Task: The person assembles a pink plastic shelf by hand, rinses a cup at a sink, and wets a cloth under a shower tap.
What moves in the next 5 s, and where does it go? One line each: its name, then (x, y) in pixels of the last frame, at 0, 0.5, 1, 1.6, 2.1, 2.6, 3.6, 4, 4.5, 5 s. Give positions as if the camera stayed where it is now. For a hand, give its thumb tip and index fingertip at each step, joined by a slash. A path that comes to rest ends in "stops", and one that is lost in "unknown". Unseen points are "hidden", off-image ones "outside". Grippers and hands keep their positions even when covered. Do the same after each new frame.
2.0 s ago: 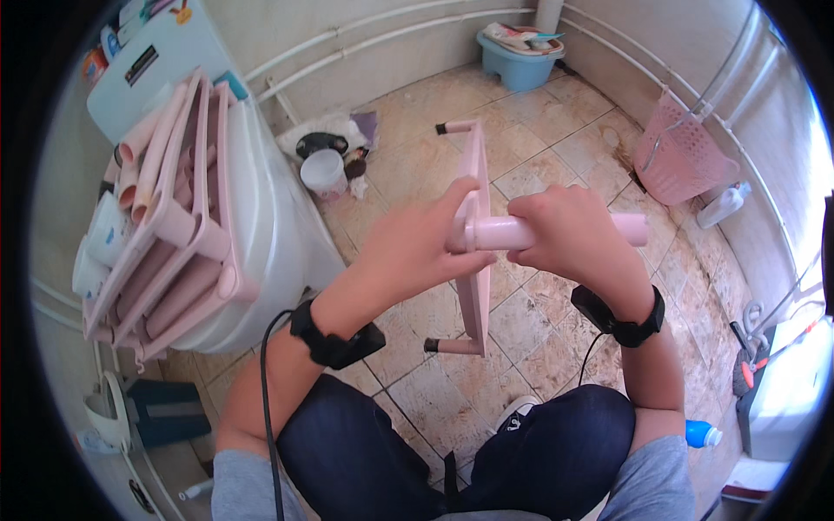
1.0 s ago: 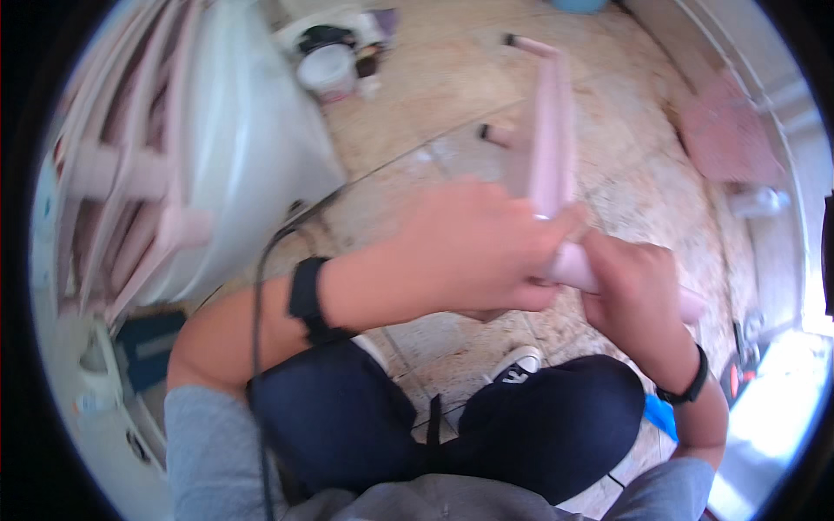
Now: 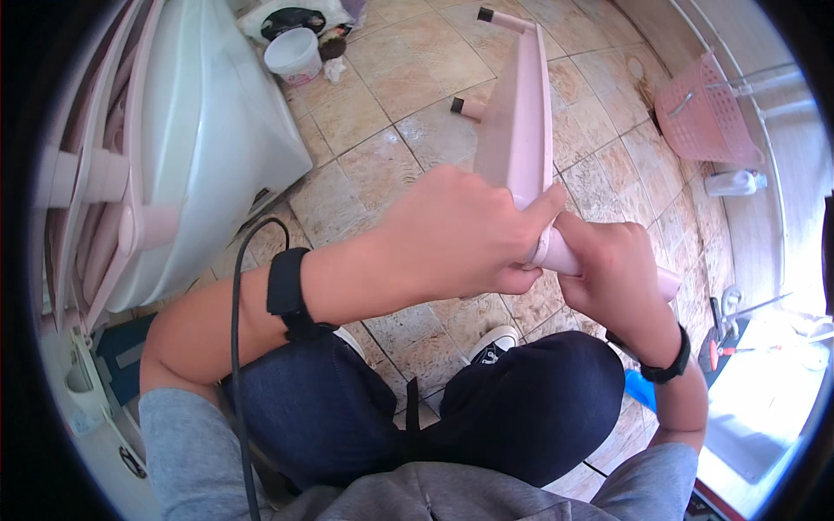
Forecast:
pink plastic shelf tray with feet: (521, 154) (548, 154) (569, 180) (575, 192) (578, 192) (579, 180) (397, 111) (356, 133) hidden hidden
pink plastic tube: (607, 267) (606, 258) (593, 291) (599, 306) (600, 305) (603, 277) (732, 284) (554, 16) hidden hidden
left hand: (523, 267)/(551, 194) (510, 252)/(546, 181) (491, 273)/(545, 209) (496, 287)/(557, 224) (496, 290)/(560, 229) (501, 266)/(555, 185) (370, 172)/(371, 95) (410, 164)/(393, 88) (240, 71)/(224, 60) unknown
right hand: (569, 260)/(572, 242) (565, 238)/(566, 224) (563, 289)/(562, 276) (566, 301)/(577, 287) (571, 299)/(579, 284) (623, 288)/(635, 271) (722, 306)/(736, 284) (608, 121)/(648, 47) unknown

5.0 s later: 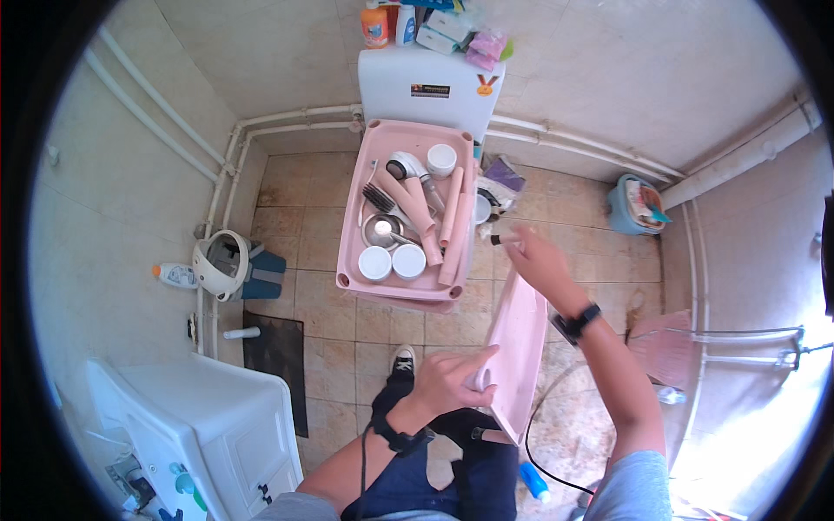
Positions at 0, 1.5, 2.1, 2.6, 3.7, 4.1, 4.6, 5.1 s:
pink plastic shelf tray with feet: (519, 345) (415, 192) (382, 170) stops
green soap dish insert: hidden (202, 491) (202, 491) (202, 491) (213, 471) (168, 472) (109, 431) (117, 427)
light blue soap dish: hidden (188, 476) (188, 476) (188, 476) (201, 463) (152, 413) (127, 394) (131, 396)
left hand: (491, 381)/(496, 343) (340, 267)/(350, 275) (258, 266)/(268, 261) unknown
right hand: (507, 242)/(517, 227) (479, 203)/(474, 200) (525, 232)/(516, 242) (546, 248)/(542, 250) (196, 453)/(194, 447) (146, 406)/(151, 400) (117, 381)/(119, 375) (113, 383)/(123, 382)

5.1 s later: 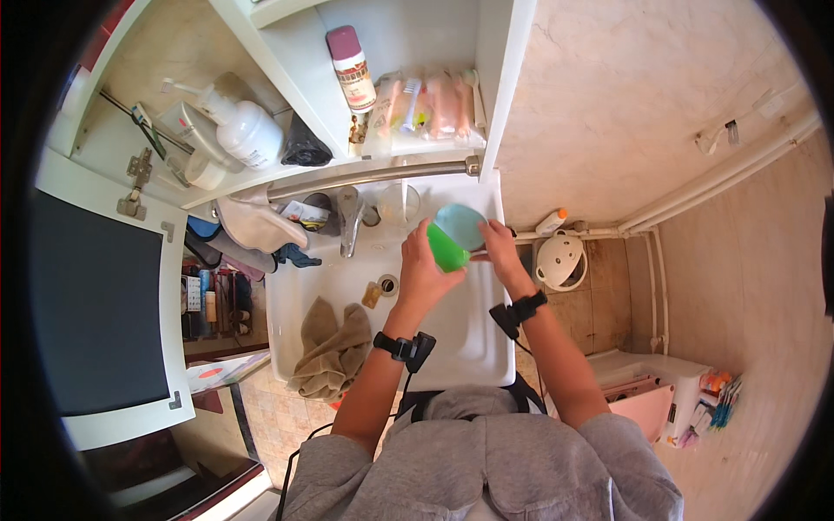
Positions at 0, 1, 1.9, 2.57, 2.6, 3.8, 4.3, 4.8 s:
green soap dish insert: (446, 249) (442, 270) (457, 221) (463, 222) (463, 222) (455, 224) stops
small brown soap bar: (371, 296) (371, 296) (371, 296) (371, 296) (371, 296) (371, 298) (386, 309) (423, 251)
left hand: (460, 265)/(428, 215) (458, 288)/(427, 242) (474, 231)/(434, 199) (484, 228)/(437, 202) (484, 230)/(437, 203) (358, 375)/(332, 353) (357, 374)/(332, 352) (358, 368)/(334, 347)
right hand: (479, 218)/(476, 220) (477, 210)/(476, 216) (505, 220)/(513, 207) (488, 223)/(499, 208) (488, 224)/(499, 208) (383, 293)/(366, 284) (391, 305)/(391, 300) (436, 259)/(425, 245)

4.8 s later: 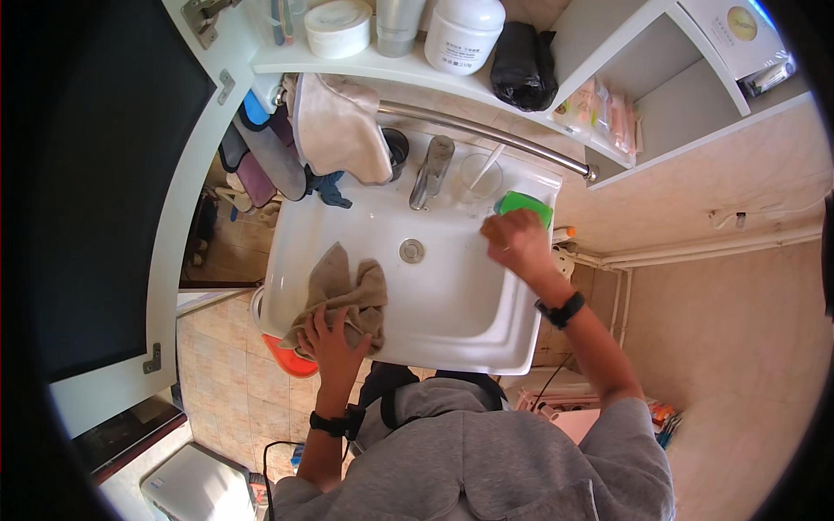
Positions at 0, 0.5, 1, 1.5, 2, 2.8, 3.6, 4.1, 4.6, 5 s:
small brown soap bar: (491, 228) (517, 208) (510, 217) (538, 203) (529, 199) hidden hidden hidden hidden hidden
beige cloth: (341, 300) (341, 302) (340, 301) (339, 302) (341, 304) (348, 308) (390, 325) (361, 469) (324, 426) (296, 455)
left hand: (367, 335)/(343, 306) (366, 336)/(342, 307) (366, 334)/(343, 307) (366, 333)/(343, 305) (365, 333)/(341, 306) (369, 333)/(337, 293) (398, 375)/(351, 345) outside unknown
right hand: (496, 239)/(493, 223) (526, 215)/(524, 197) (525, 222)/(520, 202) (549, 211)/(553, 198) (540, 201)/(541, 200) (566, 217)/(573, 224) (388, 325)/(356, 330) (345, 477)/(331, 481) (320, 431)/(313, 435) (280, 460)/(285, 464)

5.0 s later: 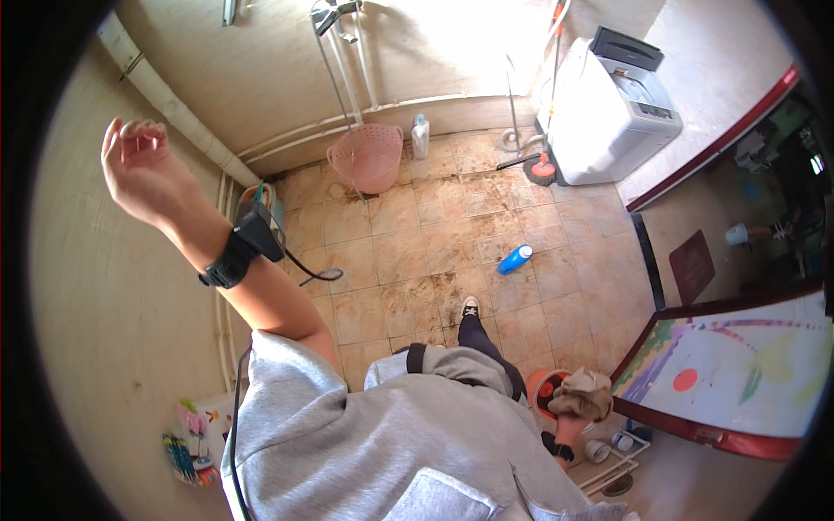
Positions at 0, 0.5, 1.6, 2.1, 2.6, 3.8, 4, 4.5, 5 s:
beige cloth: (581, 395) (515, 219) (295, 184) (284, 171) (298, 177) (348, 182) (348, 186) (356, 199) (371, 204)
metal shower hose: (339, 98) (339, 98) (339, 98) (339, 98) (339, 98) (365, 151) (365, 153) (352, 161) (352, 161)
left hand: (106, 157)/(113, 132) (296, 165)/(301, 159) (278, 192)/(285, 188) (271, 173)/(278, 172) (286, 178)/(292, 179) (346, 177)/(345, 177) (348, 180)/(346, 179) (357, 194)/(356, 193) (372, 194)/(374, 196)
right hand: (600, 401)/(593, 384) (522, 214)/(505, 212) (328, 44)/(334, 43) (336, 31)/(332, 28) (355, 97)/(354, 98) (360, 150)/(361, 153) (361, 152)/(362, 155) (367, 168)/(367, 175) (377, 190)/(375, 199)

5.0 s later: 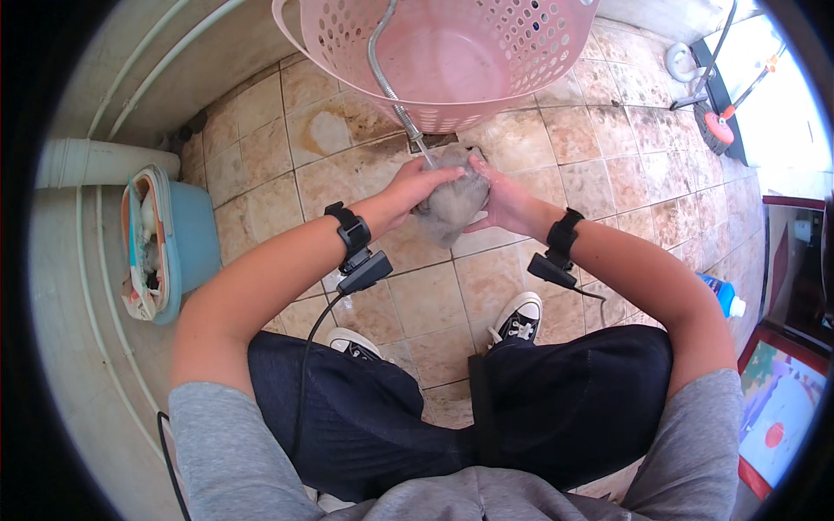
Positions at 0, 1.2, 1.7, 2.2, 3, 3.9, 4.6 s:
beige cloth: (453, 195) (410, 192) (382, 206) (375, 199) (394, 179) (418, 184) (434, 181)
left hand: (462, 166)/(457, 163) (416, 166)/(408, 165) (378, 180)/(392, 176) (372, 170)/(367, 157) (388, 149)/(382, 137) (415, 164)/(402, 160) (432, 150)/(430, 151)

